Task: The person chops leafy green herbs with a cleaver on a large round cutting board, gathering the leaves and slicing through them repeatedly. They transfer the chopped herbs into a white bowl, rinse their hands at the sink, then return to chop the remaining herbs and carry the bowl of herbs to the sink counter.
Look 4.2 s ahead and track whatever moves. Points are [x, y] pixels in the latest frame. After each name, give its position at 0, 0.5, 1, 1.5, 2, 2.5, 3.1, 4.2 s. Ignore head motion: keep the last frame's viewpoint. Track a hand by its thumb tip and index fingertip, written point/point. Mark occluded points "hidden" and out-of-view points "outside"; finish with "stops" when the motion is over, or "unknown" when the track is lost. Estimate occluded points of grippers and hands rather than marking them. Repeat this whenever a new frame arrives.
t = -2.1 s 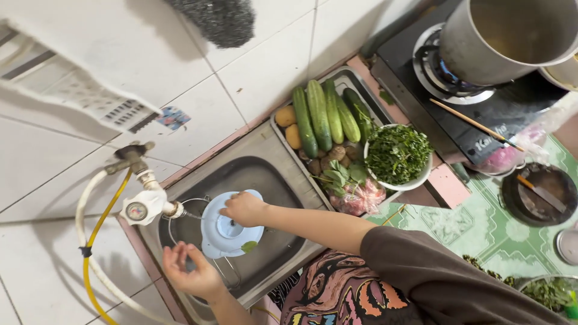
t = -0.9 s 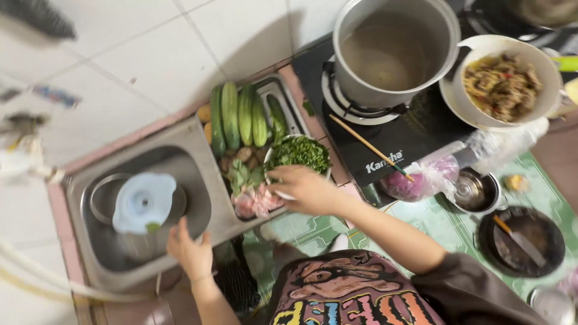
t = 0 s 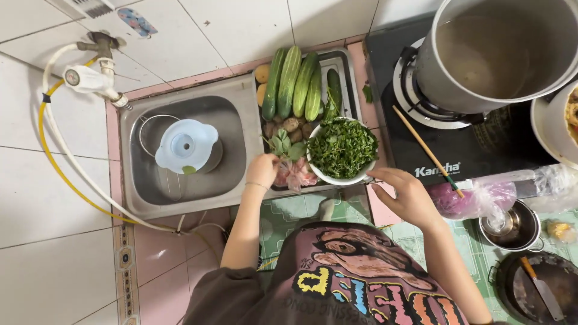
bunch of green herb leaves: [285, 146] [304, 172] [315, 201] [363, 197] [432, 196] [553, 265] outside outside
cleaver with wooden handle: [544, 292] [544, 292] [544, 292] [544, 292] [544, 292] [544, 292] [544, 292] outside
left hand: [279, 168]/[277, 161] [275, 174]/[279, 176] [304, 175]/[303, 175] [358, 170]/[357, 165] [432, 230]/[433, 218] [539, 271]/[548, 264] outside outside
right hand: [374, 188]/[370, 174] [361, 192]/[358, 176] [312, 195]/[313, 172] [362, 176]/[349, 179] [438, 191]/[427, 188] [551, 267]/[547, 241] outside outside

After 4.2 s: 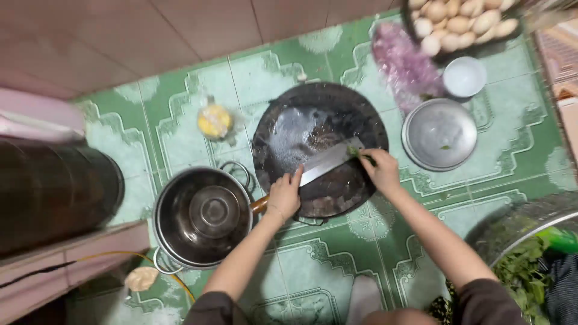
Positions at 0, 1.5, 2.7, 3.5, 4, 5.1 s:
bunch of green herb leaves: [356, 153] [340, 144] [346, 142] [322, 144] stops
cleaver with wooden handle: [316, 168] [326, 171] [323, 156] [312, 155] [318, 153] [321, 149]
left hand: [292, 201]/[297, 175] [304, 209]/[313, 184] [311, 199]/[311, 172] [303, 199]/[301, 169] [304, 204]/[307, 168] [310, 197]/[312, 164]
right hand: [360, 164]/[361, 159] [359, 149]/[361, 145] [346, 148]/[347, 143] [326, 153]/[323, 145] [322, 151]/[322, 146] [327, 149]/[326, 144]

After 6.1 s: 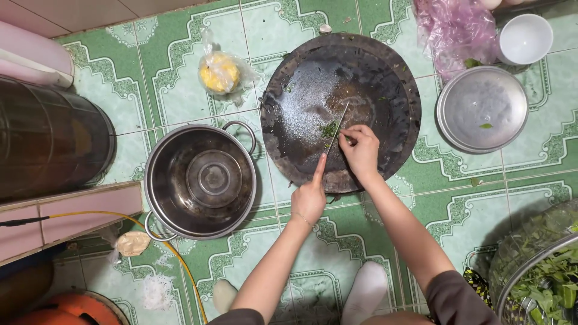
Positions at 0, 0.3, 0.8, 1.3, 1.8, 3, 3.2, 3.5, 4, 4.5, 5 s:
cleaver with wooden handle: [333, 137] [335, 136] [335, 140] [337, 134] [339, 134] [341, 135] [343, 133] [345, 135] [344, 140] [343, 141] [328, 145]
left hand: [318, 188]/[321, 154] [318, 189]/[323, 153] [316, 186]/[323, 152] [317, 183]/[325, 147] [317, 181]/[327, 147] [317, 179]/[328, 145] [316, 179]/[329, 145] [316, 179]/[331, 145] [313, 182]/[329, 151] [314, 182]/[331, 148] [310, 182]/[306, 159]
right hand: [341, 135]/[341, 129] [341, 134]/[344, 130] [345, 133]/[346, 129] [344, 129]/[347, 127] [347, 129]/[348, 127] [350, 130]/[350, 130] [351, 129]/[352, 129] [352, 131]/[352, 131] [354, 133]/[356, 131] [355, 132]/[358, 132] [370, 150]/[374, 126]

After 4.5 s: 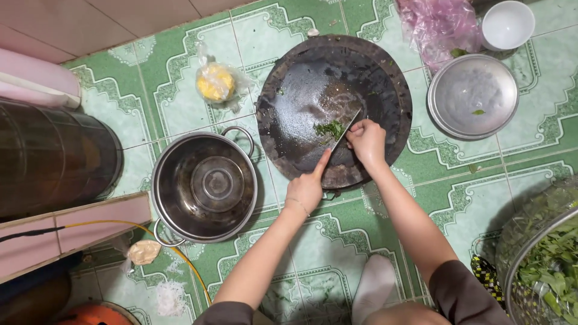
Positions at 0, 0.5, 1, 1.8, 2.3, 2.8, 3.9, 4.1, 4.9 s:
bunch of green herb leaves: [330, 129] [327, 122] [327, 122] [328, 122] [338, 124] [338, 131] outside outside outside
cleaver with wooden handle: [338, 142] [323, 146] [319, 163] [288, 147] [321, 151] [326, 158] outside outside outside
left hand: [312, 183]/[326, 149] [307, 182]/[302, 161] [303, 191]/[301, 170] [283, 166]/[280, 149] [312, 173]/[312, 156] [313, 183]/[315, 164] outside outside outside
right hand: [349, 132]/[352, 132] [364, 148]/[366, 124] [340, 151]/[332, 127] [351, 129]/[356, 112] [334, 136]/[348, 110] [339, 138]/[345, 120] outside outside outside

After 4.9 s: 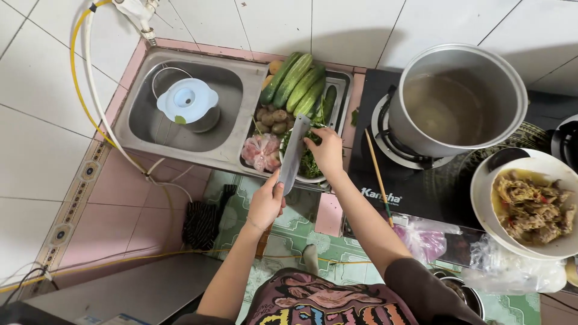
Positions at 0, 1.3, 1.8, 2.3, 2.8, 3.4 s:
cleaver with wooden handle: [292, 162] [307, 153] [307, 164] [302, 161] [319, 162] [310, 162]
left hand: [283, 185]/[282, 169] [298, 173]/[300, 156] [300, 186]/[299, 170] [290, 190]/[289, 172] [305, 183]/[309, 168] [299, 182]/[301, 168]
right hand: [306, 140]/[314, 130] [337, 157]/[320, 134] [333, 155]/[312, 134] [353, 129]/[332, 129] [373, 127]/[336, 135] [360, 125]/[330, 133]

